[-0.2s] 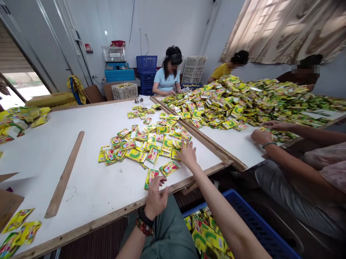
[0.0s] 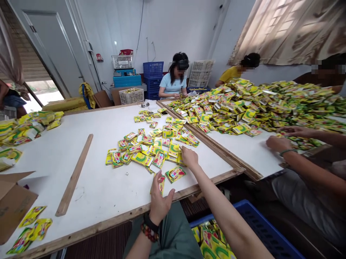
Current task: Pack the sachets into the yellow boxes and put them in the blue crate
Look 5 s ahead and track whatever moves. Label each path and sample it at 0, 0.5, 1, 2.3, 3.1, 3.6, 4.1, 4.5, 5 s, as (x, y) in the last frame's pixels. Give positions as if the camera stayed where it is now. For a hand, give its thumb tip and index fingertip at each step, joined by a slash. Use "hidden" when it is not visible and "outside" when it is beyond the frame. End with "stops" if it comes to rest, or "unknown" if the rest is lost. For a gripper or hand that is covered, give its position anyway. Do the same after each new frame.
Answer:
yellow box: (181, 156) (174, 194) (171, 194) hidden hidden hidden hidden hidden hidden
yellow box: (142, 159) (142, 159) (142, 159) (142, 159) (142, 159) (142, 159) (142, 159) (141, 158) (165, 193)
left hand: (172, 189)/(162, 174) (177, 200)/(167, 182) (179, 198)/(169, 181) (174, 192)/(174, 199) unknown
right hand: (182, 149)/(182, 147) (173, 186)/(168, 183) (169, 186)/(165, 179) (200, 198)/(194, 188) (169, 179)/(161, 180) (162, 194)/(156, 184) (161, 190)/(154, 181) (207, 206)/(204, 201) (171, 190)/(166, 187)

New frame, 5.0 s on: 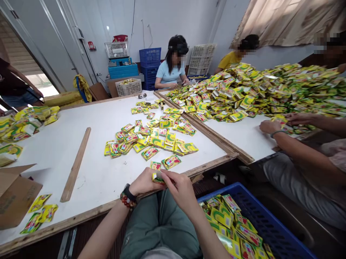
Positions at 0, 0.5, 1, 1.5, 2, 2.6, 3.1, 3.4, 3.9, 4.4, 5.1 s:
yellow box: (156, 166) (156, 166) (156, 166) (156, 166) (154, 170) (156, 174) (153, 178) (155, 179) (167, 190) hidden hidden
yellow box: (150, 153) (150, 153) (150, 153) (150, 153) (150, 153) (150, 153) (150, 153) (150, 153) (150, 153) (152, 158) (156, 181)
left hand: (165, 183)/(165, 178) (163, 182)/(154, 174) (164, 182)/(158, 171) (162, 180)/(157, 170) (163, 174)/(153, 163) (159, 178)/(152, 165) (160, 181)/(152, 172) (161, 180)/(155, 170) (166, 183)/(164, 171) (154, 163)/(151, 156) (165, 186)/(159, 172)
right hand: (165, 175)/(161, 173) (157, 174)/(154, 171) (157, 178)/(155, 168) (155, 177)/(152, 168) (190, 193)/(189, 185) (157, 173)/(151, 175) (151, 179)/(148, 170) (155, 173)/(150, 167) (172, 181)/(166, 175) (173, 190)/(168, 183) (156, 178)/(153, 171)

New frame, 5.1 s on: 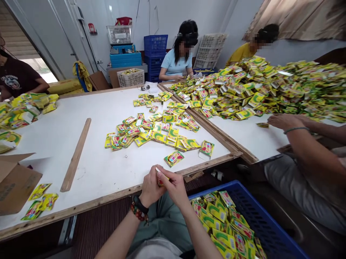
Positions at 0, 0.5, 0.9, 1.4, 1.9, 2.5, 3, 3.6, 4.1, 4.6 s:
yellow box: (174, 158) (174, 158) (173, 159) (167, 174) (162, 177) (161, 179) hidden hidden hidden hidden
yellow box: (206, 150) (206, 150) (206, 150) (206, 150) (206, 150) (206, 150) (208, 150) (176, 172) (158, 173) (163, 178)
left hand: (166, 181)/(161, 167) (166, 184)/(162, 170) (162, 174)/(162, 167) (171, 179)/(161, 160) (168, 182)/(160, 166) (166, 180)/(162, 167) (168, 178)/(168, 172) (178, 176)/(169, 160) (164, 175)/(150, 162) (169, 179)/(162, 167)
right hand: (159, 173)/(155, 166) (161, 179)/(154, 171) (182, 158)/(184, 156) (174, 168)/(168, 159) (162, 174)/(158, 166) (159, 175)/(154, 167) (212, 161)/(210, 148) (182, 162)/(182, 171) (165, 166)/(169, 178) (161, 173)/(157, 166)

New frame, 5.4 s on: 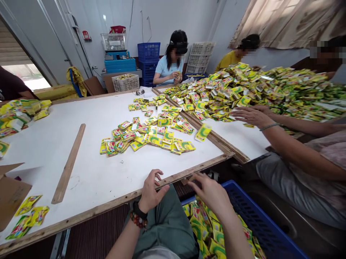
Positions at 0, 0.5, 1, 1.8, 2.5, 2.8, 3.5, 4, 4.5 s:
yellow box: (188, 147) (169, 159) (161, 169) (162, 175) (160, 176) (159, 175) (161, 179) hidden hidden
yellow box: (177, 147) (164, 161) (156, 171) (131, 160) (131, 160) (131, 160) (131, 160) (152, 171) (155, 173)
left hand: (168, 186)/(163, 175) (171, 179)/(153, 160) (164, 173)/(152, 162) (167, 179)/(156, 166) (166, 176)/(160, 168) (164, 175)/(161, 170) (167, 179)/(161, 171) (141, 172)/(150, 163) (161, 175)/(146, 163)
right hand: (189, 177)/(187, 171) (174, 157)/(168, 153) (162, 165)/(154, 164) (161, 168)/(157, 161) (159, 171)/(155, 164) (158, 171)/(154, 165) (168, 178)/(161, 170) (169, 179)/(168, 164) (161, 180)/(154, 175)

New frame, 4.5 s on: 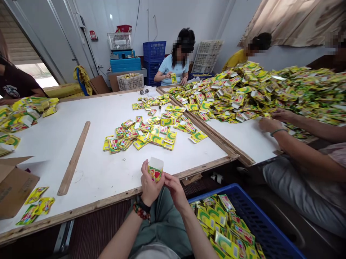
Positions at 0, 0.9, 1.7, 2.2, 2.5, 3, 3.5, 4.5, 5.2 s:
yellow box: (198, 137) (198, 137) (198, 137) (158, 175) (160, 177) (155, 175) (156, 177) hidden hidden
yellow box: hidden hidden (175, 150) (175, 150) (175, 150) (175, 150) (175, 150) (163, 182) (159, 176)
left hand: (161, 174)/(148, 161) (164, 178)/(159, 171) (165, 177)/(162, 166) (166, 179)/(154, 164) (166, 183)/(157, 170) (165, 181)/(159, 168) (165, 181)/(161, 170) (171, 185)/(160, 160) (166, 181)/(153, 166)
right hand: (162, 178)/(155, 173) (154, 175)/(151, 166) (187, 142)/(186, 141) (162, 173)/(157, 164) (157, 174)/(156, 162) (155, 174)/(151, 165) (155, 179)/(149, 168) (161, 169)/(156, 169) (162, 172)/(156, 169)

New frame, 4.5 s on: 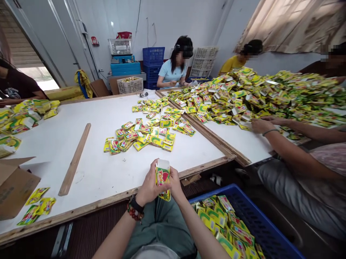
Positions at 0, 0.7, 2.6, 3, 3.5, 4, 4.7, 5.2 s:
yellow box: hidden hidden (137, 137) (156, 171) (160, 176) (173, 188) hidden hidden
yellow box: hidden hidden hidden hidden hidden hidden (132, 164) (158, 180)
left hand: (170, 182)/(160, 159) (166, 180)/(153, 165) (141, 140)/(137, 134) (162, 174)/(153, 166) (167, 178)/(160, 169) (158, 173)/(153, 158) (138, 168)/(135, 164) (164, 186)/(152, 171)
right hand: (160, 168)/(156, 168) (161, 170)/(156, 168) (188, 180)/(182, 172) (160, 165)/(155, 162) (159, 169)/(156, 164) (176, 182)/(171, 175) (152, 179)/(149, 171) (160, 171)/(156, 176)

